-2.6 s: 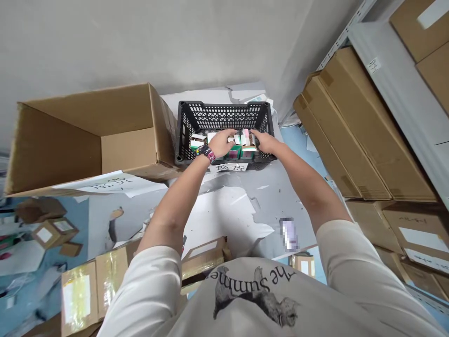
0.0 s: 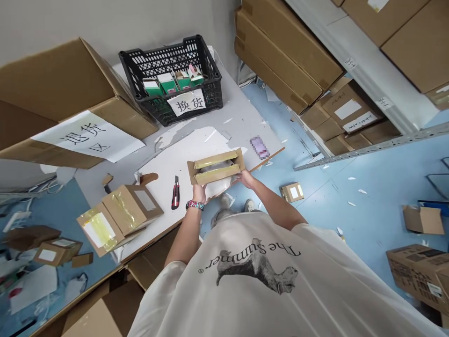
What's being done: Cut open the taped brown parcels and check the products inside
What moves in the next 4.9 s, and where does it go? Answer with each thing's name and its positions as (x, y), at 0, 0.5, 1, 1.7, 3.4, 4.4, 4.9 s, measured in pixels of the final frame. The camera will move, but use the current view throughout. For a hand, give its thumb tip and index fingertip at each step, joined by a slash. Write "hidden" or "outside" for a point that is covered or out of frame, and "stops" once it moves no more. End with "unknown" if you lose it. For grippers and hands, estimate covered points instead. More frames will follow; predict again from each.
opened empty cardboard box: (216, 168) (289, 168) hidden hidden hidden hidden hidden
long taped brown parcel: (133, 206) (133, 206) (133, 206) (133, 206) (143, 202) (206, 174) (200, 166)
right hand: (236, 164)/(233, 163) (304, 175)/(293, 173) unknown

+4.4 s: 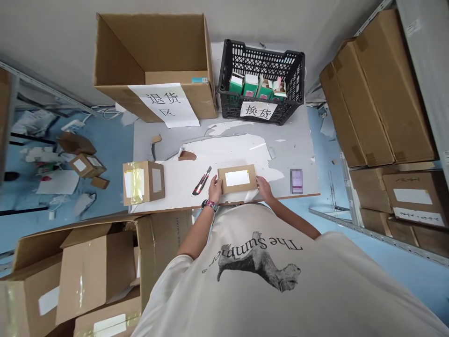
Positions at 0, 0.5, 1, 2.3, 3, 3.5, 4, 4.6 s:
long taped brown parcel: (237, 179) (238, 171) (239, 162) (237, 180) (237, 184) (247, 182) (236, 180) (260, 184)
right hand: (256, 180)/(254, 178) (260, 174)/(258, 172) (255, 172)/(255, 167) (253, 186)/(255, 177) (253, 191)/(253, 185) (258, 185)/(255, 183) (256, 182)/(255, 184) (272, 176)/(265, 174)

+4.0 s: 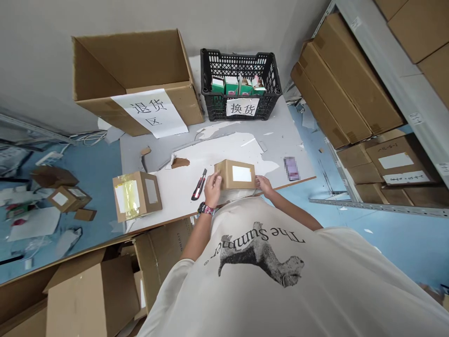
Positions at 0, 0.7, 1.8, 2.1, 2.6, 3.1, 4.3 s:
long taped brown parcel: (235, 175) (259, 174) (240, 173) (236, 176) (236, 166) (237, 166) (238, 173)
left hand: (221, 176)/(222, 171) (243, 177)/(241, 166) (223, 181)/(227, 175) (227, 179)/(222, 170) (226, 177)/(228, 168) (241, 183)/(227, 163) (205, 177)/(204, 183)
right hand: (255, 175)/(254, 179) (269, 164)/(262, 166) (260, 167)/(255, 165) (250, 164)/(242, 165) (246, 177)/(245, 174) (245, 171)/(245, 167) (254, 166)/(254, 160)

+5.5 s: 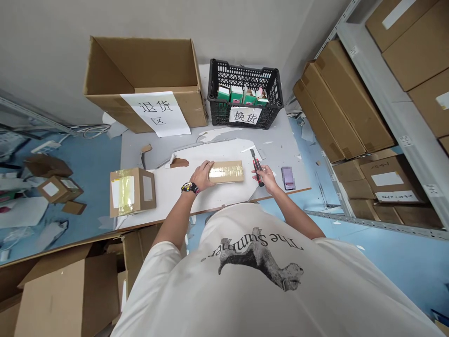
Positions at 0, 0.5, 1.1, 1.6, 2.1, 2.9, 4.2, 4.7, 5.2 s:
red and black utility knife: (257, 168) (235, 164) (219, 172) (213, 171) (213, 169) (217, 168) (220, 171) (226, 169) (232, 169)
left hand: (216, 185)/(214, 162) (216, 184)/(203, 162) (217, 184)/(206, 161) stops
right hand: (256, 170)/(260, 168) (238, 168)/(234, 163) (226, 171)/(220, 170) (219, 172)/(217, 170) (223, 171)/(220, 170) (225, 170)/(221, 168) (226, 173)/(223, 171) (233, 171)/(230, 170) (241, 170)/(236, 170)

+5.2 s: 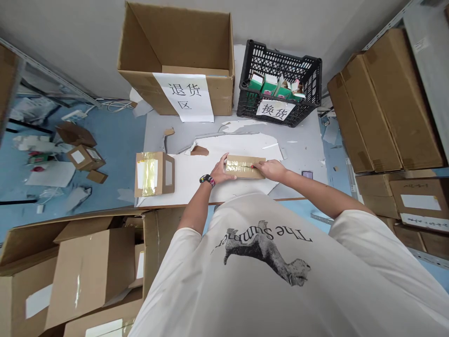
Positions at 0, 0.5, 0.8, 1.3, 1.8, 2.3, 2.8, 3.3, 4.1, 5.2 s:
red and black utility knife: (256, 167) (267, 167) (275, 168) (279, 170) (280, 170) (271, 167) (269, 167) (273, 166) (286, 165) (275, 171)
left hand: (236, 179)/(229, 153) (236, 179)/(230, 154) (237, 179)/(230, 153) (236, 179)/(229, 154) (237, 179)/(228, 155) (237, 179)/(228, 155) (234, 179)/(226, 156) (233, 179)/(226, 155) (234, 178)/(226, 154) (254, 180)/(255, 171)
right hand: (263, 168)/(257, 167) (272, 169)/(265, 167) (281, 170)/(274, 169) (287, 173)/(279, 171) (286, 175)/(279, 172) (279, 171)/(271, 169) (277, 170)/(268, 167) (283, 169)/(276, 170) (296, 169)/(288, 167) (282, 175)/(274, 172)

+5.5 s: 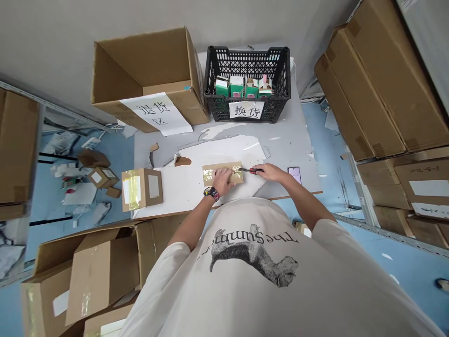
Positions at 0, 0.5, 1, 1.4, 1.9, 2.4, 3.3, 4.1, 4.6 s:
left hand: (234, 184)/(235, 175) (234, 183)/(234, 175) (233, 182)/(233, 176) (234, 183)/(234, 175) (234, 183)/(234, 175) (233, 181)/(234, 173) (227, 168)/(233, 167) stops

